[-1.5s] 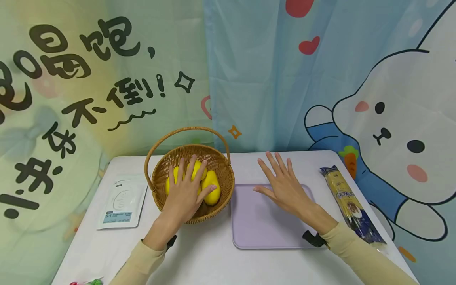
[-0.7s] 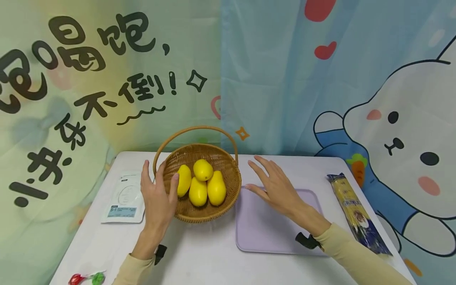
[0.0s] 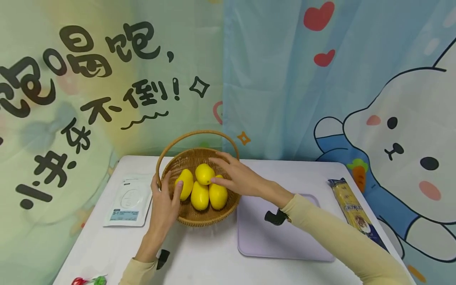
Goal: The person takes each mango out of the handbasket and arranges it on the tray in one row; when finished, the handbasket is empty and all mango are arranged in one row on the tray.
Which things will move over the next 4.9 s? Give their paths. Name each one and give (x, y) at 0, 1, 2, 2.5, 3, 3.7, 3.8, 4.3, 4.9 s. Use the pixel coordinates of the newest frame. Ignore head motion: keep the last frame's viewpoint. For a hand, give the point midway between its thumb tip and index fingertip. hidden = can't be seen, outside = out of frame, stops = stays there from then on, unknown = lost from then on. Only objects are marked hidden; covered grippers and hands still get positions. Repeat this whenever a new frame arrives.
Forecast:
yellow mango: (204, 174) (203, 174) (201, 176) (206, 171) (225, 173) (256, 173) (258, 174) (254, 198) (251, 209)
right hand: (216, 169) (201, 170) (201, 173) (206, 172) (225, 176) (256, 176) (257, 178) (253, 200) (250, 210)

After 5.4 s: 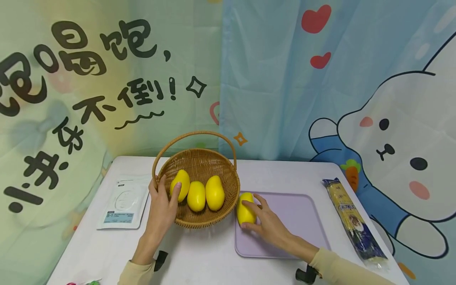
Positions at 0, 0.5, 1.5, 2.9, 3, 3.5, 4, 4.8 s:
yellow mango: (214, 193) (214, 193) (214, 193) (214, 193) (214, 193) (214, 192) (215, 183) (241, 182)
right hand: (248, 210) (249, 189) (211, 168) (212, 191) (212, 192) (213, 189) (215, 180) (240, 179)

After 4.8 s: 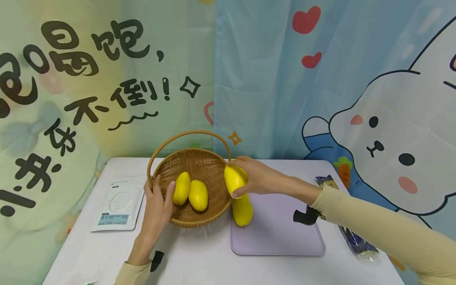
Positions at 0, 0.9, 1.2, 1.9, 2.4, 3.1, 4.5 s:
yellow mango: (235, 180) (265, 195) (263, 204) stops
right hand: (235, 178) (264, 192) (263, 200) (262, 203) (263, 201) (238, 175) (196, 185)

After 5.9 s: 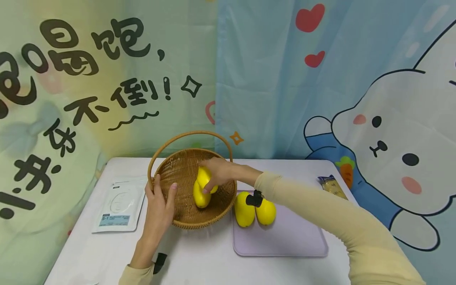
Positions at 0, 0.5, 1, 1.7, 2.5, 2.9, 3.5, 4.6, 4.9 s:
yellow mango: (207, 180) (229, 174) (272, 172) (287, 197) (284, 206) (285, 206) (285, 211) stops
right hand: (207, 176) (230, 172) (270, 170) (286, 193) (284, 203) (284, 203) (283, 186) (216, 161) (216, 162)

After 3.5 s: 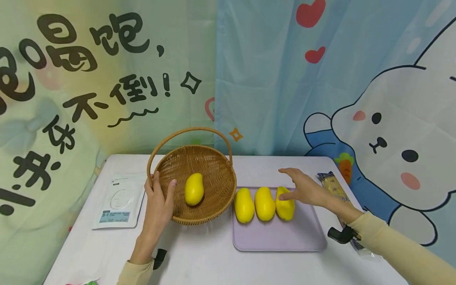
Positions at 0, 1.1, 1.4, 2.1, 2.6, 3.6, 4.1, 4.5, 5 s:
yellow mango: (194, 189) (194, 189) (194, 189) (194, 189) (192, 190) (193, 192) (192, 187) (196, 176) (212, 179)
right hand: (283, 182) (216, 158) (216, 159) (200, 167) (196, 176) (191, 188) (193, 187) (194, 172) (211, 174)

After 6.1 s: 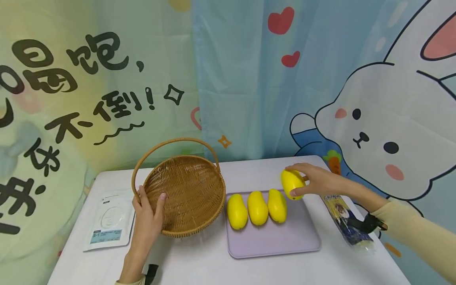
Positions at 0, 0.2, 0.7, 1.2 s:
yellow mango: (292, 184) (298, 193) (296, 202) (296, 203)
right hand: (291, 180) (296, 188) (294, 198) (294, 199)

